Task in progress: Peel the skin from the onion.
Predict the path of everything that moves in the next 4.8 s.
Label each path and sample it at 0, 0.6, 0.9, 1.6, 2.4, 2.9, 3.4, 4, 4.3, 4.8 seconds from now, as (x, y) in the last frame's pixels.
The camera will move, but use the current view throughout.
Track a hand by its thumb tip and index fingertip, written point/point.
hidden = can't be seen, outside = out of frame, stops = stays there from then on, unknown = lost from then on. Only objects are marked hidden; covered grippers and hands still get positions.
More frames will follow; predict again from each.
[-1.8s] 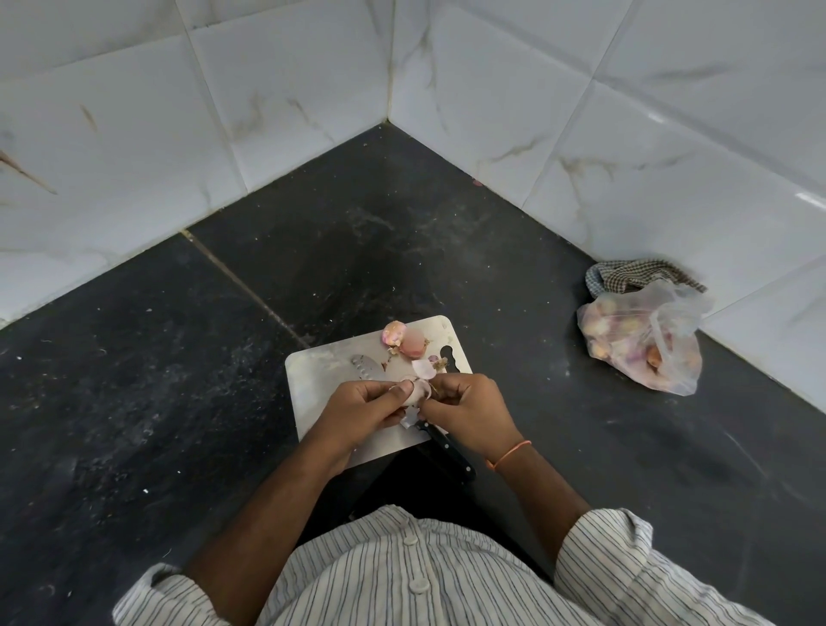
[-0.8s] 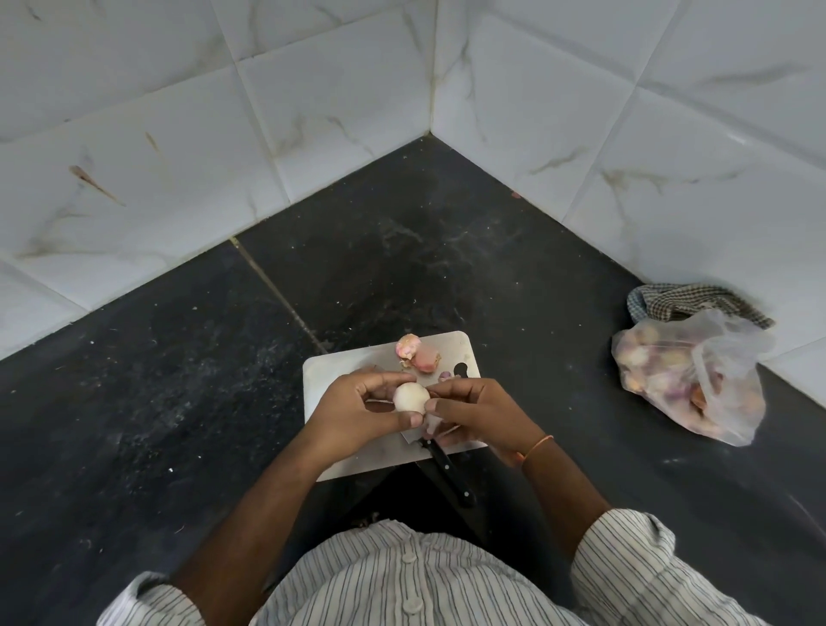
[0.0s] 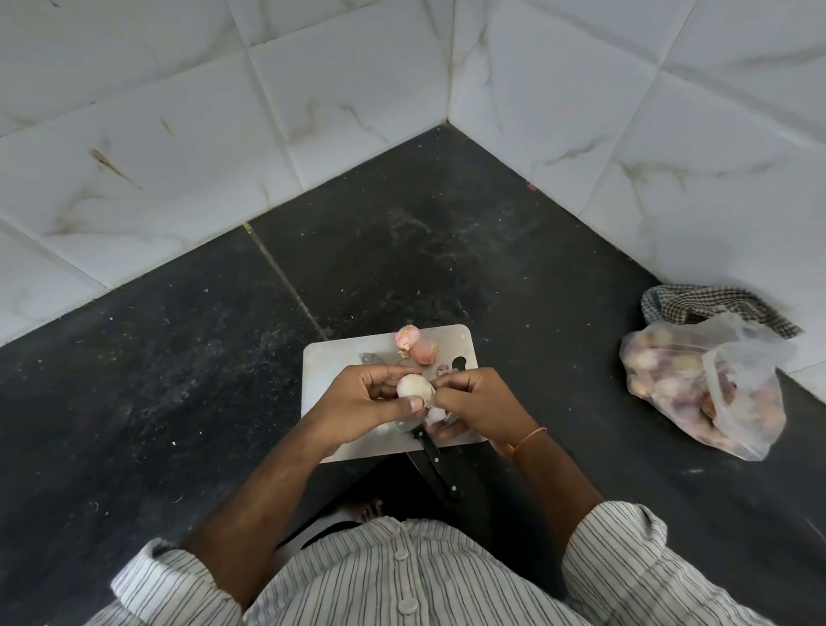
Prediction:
small white onion: (414, 390) (414, 385) (411, 382) (380, 380) (409, 381) (414, 382) (416, 384) (408, 366) (404, 371) (420, 382)
left hand: (417, 405)/(418, 376) (412, 381)/(420, 374) (404, 368)/(413, 369) (368, 352)/(395, 387) (408, 391)/(408, 364) (419, 396)/(415, 367) (423, 398)/(419, 369) (396, 360)/(417, 374) (391, 358)/(414, 379) (409, 360)/(433, 389)
right hand: (433, 401)/(420, 398) (425, 395)/(418, 398) (427, 391)/(424, 397) (445, 382)/(445, 392) (422, 386)/(415, 365) (430, 394)/(417, 361) (432, 387)/(421, 363) (446, 387)/(439, 370) (439, 389)/(433, 362) (425, 396)/(430, 369)

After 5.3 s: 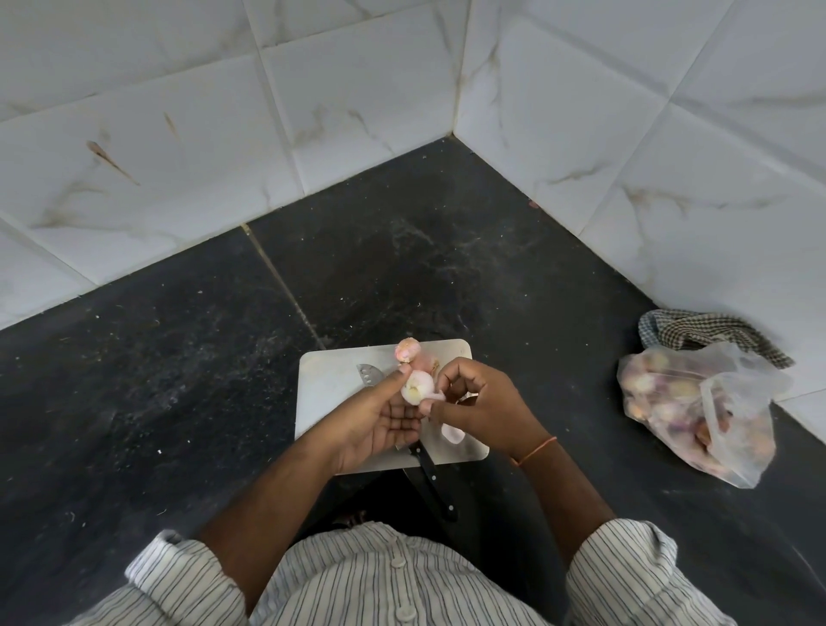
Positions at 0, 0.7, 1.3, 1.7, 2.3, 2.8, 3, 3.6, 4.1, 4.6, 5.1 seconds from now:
small white onion: (417, 387) (396, 400) (416, 385) (404, 385) (404, 369) (412, 376) (411, 373) (399, 370) (411, 370) (409, 385) (362, 387)
left hand: (407, 363)/(434, 396) (406, 422)/(400, 381) (405, 383)/(420, 384) (391, 373)/(412, 394) (401, 370)/(420, 368) (411, 377)/(424, 365) (414, 377)/(425, 358) (400, 378)/(413, 358) (411, 379)/(421, 359) (418, 403)/(419, 367) (368, 406)/(373, 355)
right hand: (424, 405)/(442, 395) (446, 415)/(443, 388) (419, 405)/(420, 370) (406, 398)/(415, 374) (418, 387)/(421, 372) (438, 387)/(430, 385) (428, 385)/(424, 373) (422, 380)/(413, 384) (430, 382)/(419, 393) (459, 406)/(440, 391) (377, 393)/(377, 377)

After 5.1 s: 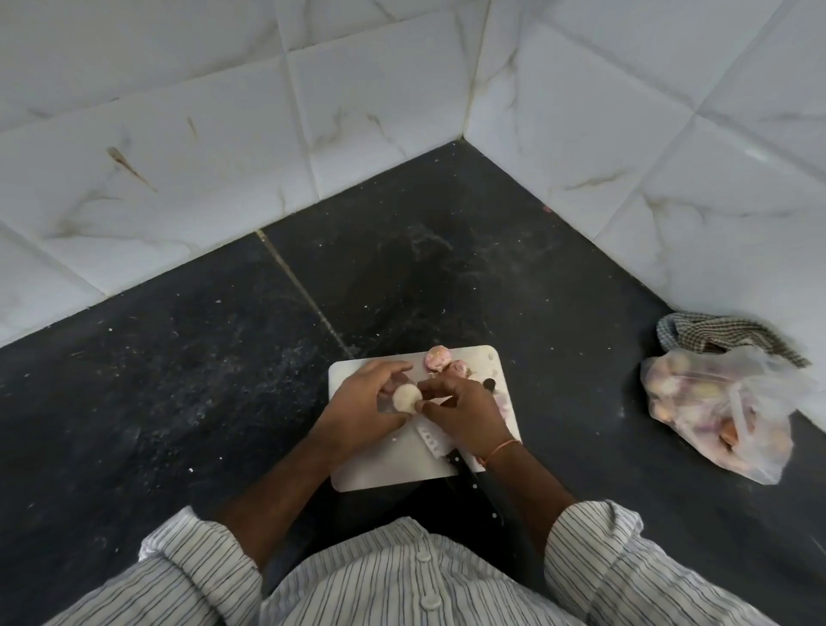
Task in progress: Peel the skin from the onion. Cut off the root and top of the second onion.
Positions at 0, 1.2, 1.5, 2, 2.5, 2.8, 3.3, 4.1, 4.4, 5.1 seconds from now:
small white onion: (407, 399) (369, 388) (360, 385) stops
small pink-purple onion: (438, 358) (438, 358) (438, 358) (438, 358) (438, 358) (439, 358) (424, 373) (415, 417) stops
black-handled kitchen knife: (445, 449) (445, 449) (442, 447) (452, 449) (479, 457) (485, 469) (490, 466) (468, 446) (460, 447) (450, 453)
left hand: (409, 417)/(412, 366) (413, 410)/(415, 380) (448, 420)/(449, 395) (462, 416)/(467, 403) (464, 382)/(464, 365) (431, 374)/(456, 341) (437, 385)/(427, 356) (420, 416)/(414, 391) (422, 421)/(411, 398) (421, 417)/(413, 400)
right hand: (418, 404)/(417, 388) (436, 447)/(439, 435) (446, 458)/(453, 448) (462, 458)/(462, 429) (496, 475)/(496, 465) (513, 492)/(502, 469) (516, 505)/(514, 488) (477, 478)/(473, 472) (466, 475)/(467, 480) (455, 474)/(463, 503)

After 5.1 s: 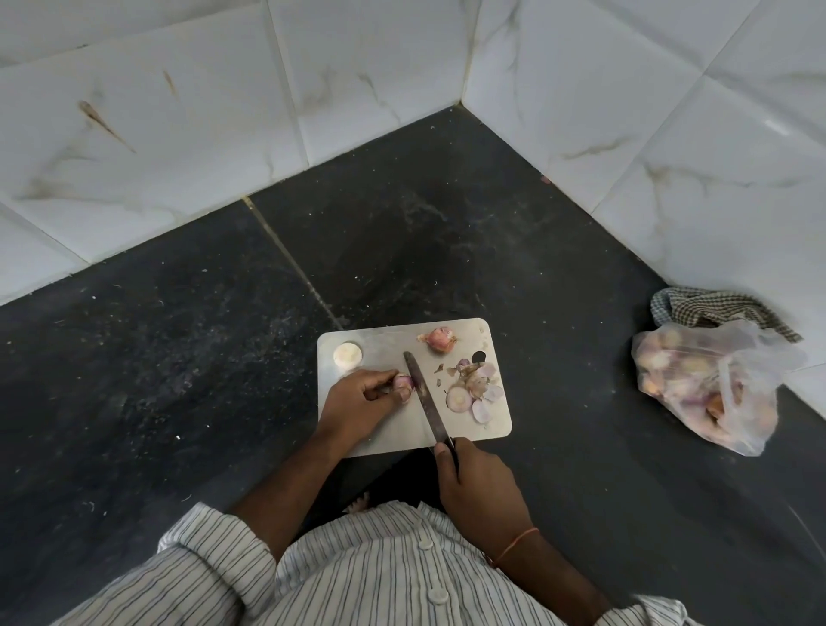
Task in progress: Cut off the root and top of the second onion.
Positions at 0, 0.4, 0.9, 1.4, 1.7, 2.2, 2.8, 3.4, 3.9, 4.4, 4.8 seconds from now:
black-handled kitchen knife: (436, 423) (435, 423) (423, 409) (426, 418) (421, 415) (416, 408) (425, 437) (450, 445) (456, 434) (439, 430) (428, 426)
right hand: (440, 443)/(447, 470) (438, 444)/(447, 471) (423, 425)/(430, 447) (428, 437)/(434, 462) (421, 435)/(428, 458) (416, 430)/(425, 446) (425, 466)/(435, 481) (450, 475)/(459, 492) (455, 463)/(461, 480) (438, 449)/(444, 468) (426, 447)/(433, 462)

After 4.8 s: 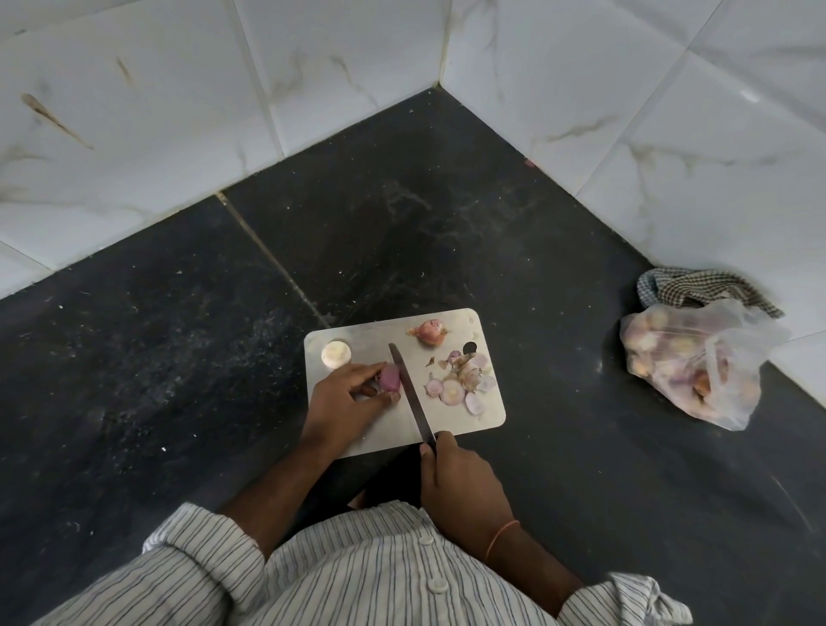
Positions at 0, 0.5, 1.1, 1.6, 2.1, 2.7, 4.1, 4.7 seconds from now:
small pink-purple onion: (388, 378) (388, 380) (388, 382) (386, 381) (381, 367) (389, 400) (395, 386) (394, 389)
black-handled kitchen knife: (422, 422) (418, 420) (406, 417) (408, 427) (425, 428) (433, 437) (428, 437) (417, 428)
left hand: (396, 397)/(386, 363) (396, 394)/(384, 363) (396, 400)/(383, 366) (393, 398)/(384, 367) (381, 387)/(376, 354) (390, 406)/(394, 378) (395, 390)/(397, 374) (393, 396)/(396, 377)
right hand: (421, 444)/(429, 458) (424, 445)/(432, 461) (416, 444)/(425, 458) (414, 456)/(422, 462) (433, 438)/(439, 449) (449, 448)/(448, 463) (437, 445)/(444, 460) (425, 422)/(435, 437)

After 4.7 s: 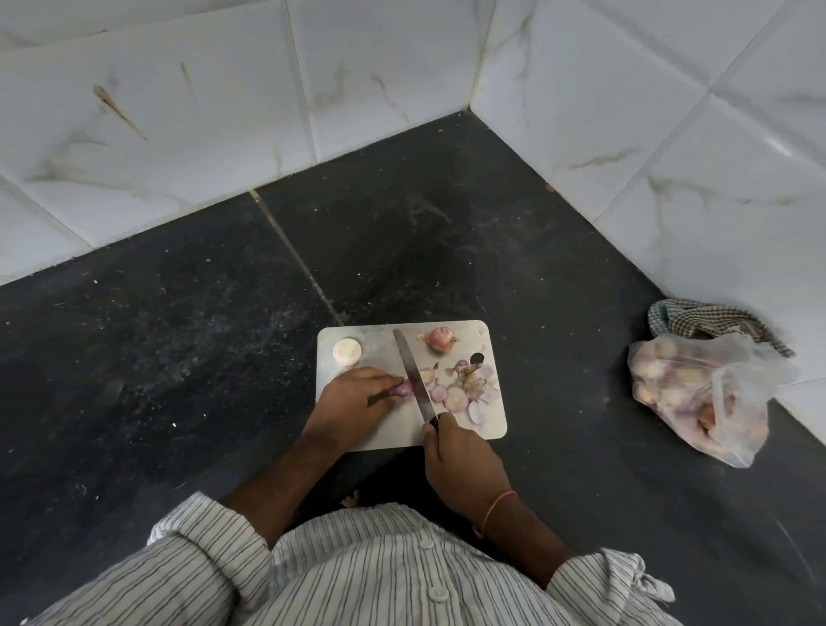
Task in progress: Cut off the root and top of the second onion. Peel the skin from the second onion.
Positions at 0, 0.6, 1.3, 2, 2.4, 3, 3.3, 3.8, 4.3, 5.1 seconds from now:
small pink-purple onion: (400, 390) (393, 381) (391, 382) (390, 383) (389, 391) (420, 393) (424, 390) (431, 384) (434, 384) (440, 384)
black-handled kitchen knife: (425, 404) (417, 425) (410, 407) (420, 400) (428, 405) (420, 392) stops
left hand: (398, 396)/(403, 378) (396, 380)/(396, 369) (391, 386)/(391, 375) (390, 394)/(385, 374) (392, 399)/(388, 381) (408, 398)/(419, 383) (424, 389)/(426, 384) (428, 384)/(427, 383) (429, 390)/(429, 383) (436, 386)/(430, 384)
right hand: (428, 423)/(436, 439) (421, 449)/(428, 460) (425, 424)/(437, 444) (437, 407)/(439, 431) (439, 415)/(453, 411) (421, 402)/(424, 373) (422, 399)/(424, 383) (431, 394)/(430, 375) (434, 393)/(428, 375) (440, 394)/(434, 375)

